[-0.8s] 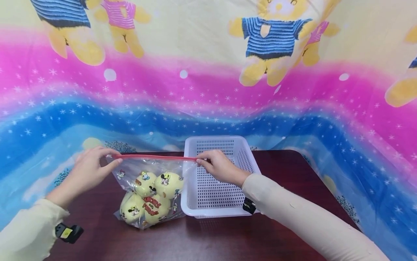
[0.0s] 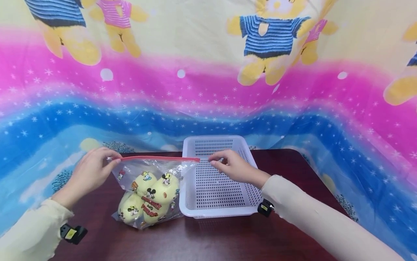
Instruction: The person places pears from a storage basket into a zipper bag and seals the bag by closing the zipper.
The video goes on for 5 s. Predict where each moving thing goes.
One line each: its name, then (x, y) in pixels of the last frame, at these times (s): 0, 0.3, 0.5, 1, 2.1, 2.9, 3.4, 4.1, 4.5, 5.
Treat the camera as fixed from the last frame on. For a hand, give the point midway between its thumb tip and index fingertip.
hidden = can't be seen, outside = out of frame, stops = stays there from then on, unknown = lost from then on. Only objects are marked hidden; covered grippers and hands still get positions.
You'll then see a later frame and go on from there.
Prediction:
clear zipper bag of pears: (150, 192) (150, 192) (149, 191) (150, 190) (151, 187) (151, 184) (153, 183) (155, 180) stops
left hand: (122, 160) (122, 161) (122, 161) (122, 161) (133, 161) (168, 187) (167, 181) (167, 173) (165, 169) (166, 169)
right hand: (211, 163) (218, 166) (223, 168) (237, 171) (242, 173) (245, 173) (248, 172) (254, 169) stops

